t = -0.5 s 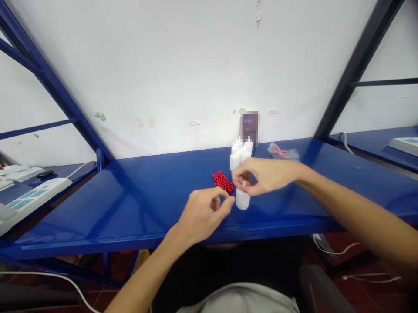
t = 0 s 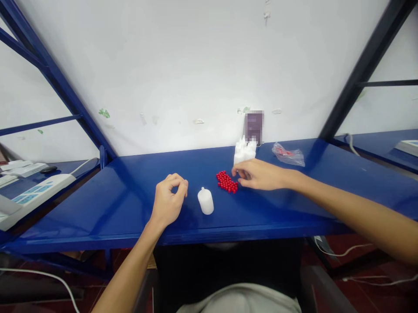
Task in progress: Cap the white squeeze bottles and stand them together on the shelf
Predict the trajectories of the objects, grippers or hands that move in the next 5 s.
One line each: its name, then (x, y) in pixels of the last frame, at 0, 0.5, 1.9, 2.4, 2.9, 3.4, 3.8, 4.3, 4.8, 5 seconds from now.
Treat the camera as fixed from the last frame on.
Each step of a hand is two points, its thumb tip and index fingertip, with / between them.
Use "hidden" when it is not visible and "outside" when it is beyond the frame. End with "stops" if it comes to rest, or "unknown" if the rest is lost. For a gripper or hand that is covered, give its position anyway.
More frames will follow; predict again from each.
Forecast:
stack of white nozzle lids: (206, 202) (206, 202) (199, 197) (191, 197) (183, 187) (186, 193) (189, 198) (183, 197) (178, 197) (185, 195)
white nozzle lid: hidden hidden (201, 192) (193, 189) (186, 173) stops
white nozzle lid: hidden hidden hidden hidden hidden hidden hidden hidden (179, 159) (183, 167)
small red cap: hidden hidden (207, 189) (194, 180) (185, 167) (185, 167) (185, 167) (185, 167) (185, 167) hidden
left hand: (186, 181)/(184, 199) (192, 176)/(191, 194) (208, 193)/(208, 201) (188, 182)/(195, 200) (189, 177)/(193, 191) (192, 184)/(194, 200) (190, 182)/(194, 204) (194, 193)/(189, 210) (175, 180)/(183, 194) (182, 182)/(189, 195)
right hand: (240, 182)/(235, 180) (224, 180)/(225, 181) (207, 191)/(210, 194) (195, 185)/(197, 184) (190, 165)/(189, 163) (225, 171)/(225, 174) (198, 188)/(207, 188) (194, 203)/(202, 201) (183, 153)/(189, 156) (184, 164)/(189, 167)

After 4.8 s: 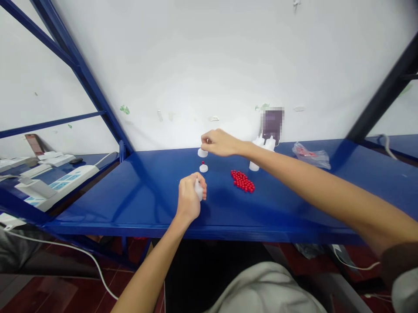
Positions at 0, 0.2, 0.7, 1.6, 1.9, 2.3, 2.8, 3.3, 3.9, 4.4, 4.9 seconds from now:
stack of white nozzle lids: (198, 190) (204, 190) hidden hidden hidden (204, 190) hidden hidden (205, 195) (199, 192) hidden
white nozzle lid: (202, 152) (203, 162) (202, 165) (202, 165) (202, 165) (202, 165) hidden hidden hidden hidden hidden
white nozzle lid: hidden hidden hidden hidden hidden hidden hidden hidden hidden (196, 189) (199, 155)
left hand: (196, 173)/(203, 188) (202, 177)/(209, 190) (209, 175)/(211, 197) (210, 179)/(212, 202) (212, 185)/(209, 206) (202, 177)/(211, 190) (210, 177)/(217, 196) (212, 178)/(214, 201) (209, 179)/(210, 202) (197, 175)/(206, 187) (211, 180)/(218, 188)
right hand: (202, 148)/(208, 151) (202, 159)/(206, 162) (235, 182)/(235, 181) (215, 187)/(215, 189) (213, 194)/(211, 195) (203, 150)/(202, 150) (217, 163)/(218, 164) (233, 171)/(232, 173) (213, 185)/(209, 191) (202, 185)/(199, 185) (202, 153)/(201, 152)

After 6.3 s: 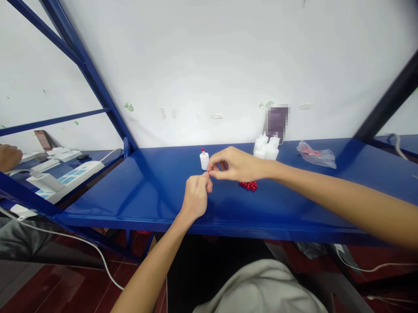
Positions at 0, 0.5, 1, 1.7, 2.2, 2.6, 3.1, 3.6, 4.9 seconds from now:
stack of white nozzle lids: hidden hidden (200, 180) (204, 158) stops
stack of white nozzle lids: hidden hidden hidden hidden (269, 158) (279, 193) (217, 192) (221, 195) (225, 200)
left hand: (207, 173)/(208, 193) (204, 182)/(203, 195) (195, 170)/(204, 172) (217, 185)/(212, 200) (218, 188)/(212, 202) (219, 182)/(213, 199) (219, 172)/(224, 172) (219, 175)/(229, 190) (232, 185)/(228, 207)
right hand: (212, 177)/(210, 180) (205, 185)/(204, 186) (202, 171)/(201, 171) (227, 141)/(224, 137) (268, 158)/(261, 159) (292, 194)/(277, 190) (253, 180)/(253, 180) (260, 189)/(259, 190) (234, 193)/(231, 195)

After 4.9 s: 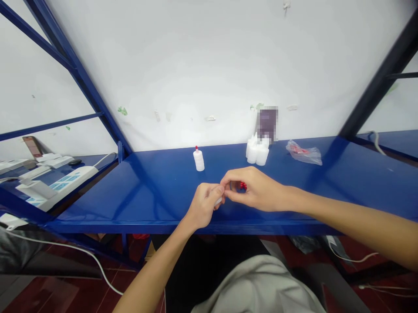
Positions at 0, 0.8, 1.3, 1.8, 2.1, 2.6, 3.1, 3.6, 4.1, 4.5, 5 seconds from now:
stack of white nozzle lids: (217, 199) (221, 192) (225, 192) hidden hidden hidden hidden hidden hidden hidden (215, 193)
white nozzle lid: (219, 196) (208, 166) (208, 168) (208, 168) (208, 168) (208, 168) (208, 168) (208, 168) (208, 168) (208, 168) hidden
left hand: (224, 184)/(221, 205) (221, 188)/(225, 200) (223, 189)/(225, 201) (227, 185)/(225, 205) (227, 189)/(222, 206) (218, 186)/(218, 201) (218, 190)/(220, 203) (220, 188)/(222, 204) (219, 187)/(220, 208) (221, 190)/(219, 207) (215, 182)/(220, 186)
right hand: (225, 191)/(223, 194) (210, 162)/(210, 162) (252, 185)/(250, 185) (239, 183)/(240, 183) (227, 196)/(227, 196) (222, 190)/(217, 191) (210, 157)/(208, 157) (248, 176)/(251, 178) (247, 181)/(250, 183) (224, 195)/(222, 198) (218, 185)/(217, 186)

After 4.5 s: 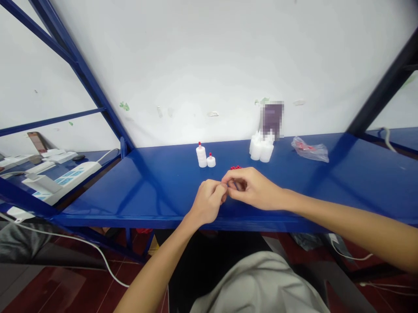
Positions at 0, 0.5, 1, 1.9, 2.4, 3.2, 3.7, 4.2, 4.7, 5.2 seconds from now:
stack of white nozzle lids: hidden (220, 188) (225, 189) (218, 185) hidden hidden hidden hidden (218, 189) (215, 159)
white nozzle lid: hidden (217, 185) (210, 156) (210, 156) (210, 156) (210, 156) hidden hidden hidden hidden
white nozzle lid: hidden hidden hidden (218, 183) (213, 166) (209, 149) (208, 154) stops
left hand: (224, 186)/(223, 203) (219, 178)/(223, 182) (229, 193)/(235, 187) (226, 185)/(233, 188) (223, 185)/(220, 200) (228, 184)/(230, 195) (228, 178)/(228, 199) (220, 180)/(227, 192) (222, 189)/(226, 185) (215, 173)/(217, 163)
right hand: (228, 191)/(225, 194) (222, 180)/(221, 182) (211, 153)/(210, 152) (245, 172)/(245, 173) (224, 191)/(222, 191) (211, 145)/(210, 145) (246, 179)/(251, 179) (247, 185)/(251, 188) (219, 192)/(217, 195) (215, 149)/(214, 152)

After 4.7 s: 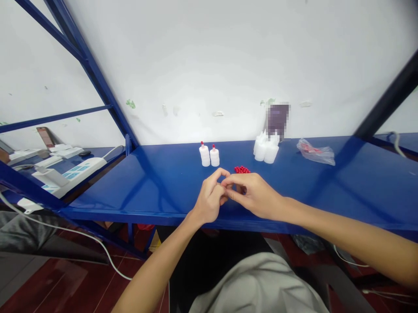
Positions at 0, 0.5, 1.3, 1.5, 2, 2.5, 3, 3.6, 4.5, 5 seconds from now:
stack of white nozzle lids: (222, 188) (219, 158) (215, 154) stops
stack of white nozzle lids: hidden hidden (271, 152) (271, 150) (271, 180) (233, 187) (229, 192) (224, 193) (228, 193) (231, 193)
white nozzle lid: hidden hidden hidden hidden hidden hidden hidden (226, 190) (224, 161) (224, 161)
small red cap: hidden hidden hidden hidden hidden (253, 183) (239, 182) (233, 171) (224, 155) (224, 155)
left hand: (227, 188)/(231, 184) (221, 172)/(222, 161) (234, 181)/(227, 192) (236, 181)/(231, 195) (235, 182)/(237, 176) (242, 186)/(244, 185) (238, 182)/(236, 198) (236, 187)/(230, 202) (230, 180)/(234, 196) (236, 178)/(236, 198)
right hand: (224, 190)/(221, 193) (221, 148)/(220, 151) (259, 133)/(261, 132) (273, 144)/(278, 144) (270, 172)/(269, 174) (255, 184)/(257, 185) (244, 184)/(242, 186) (233, 197)/(228, 197) (255, 175)/(253, 174) (255, 178)/(254, 178)

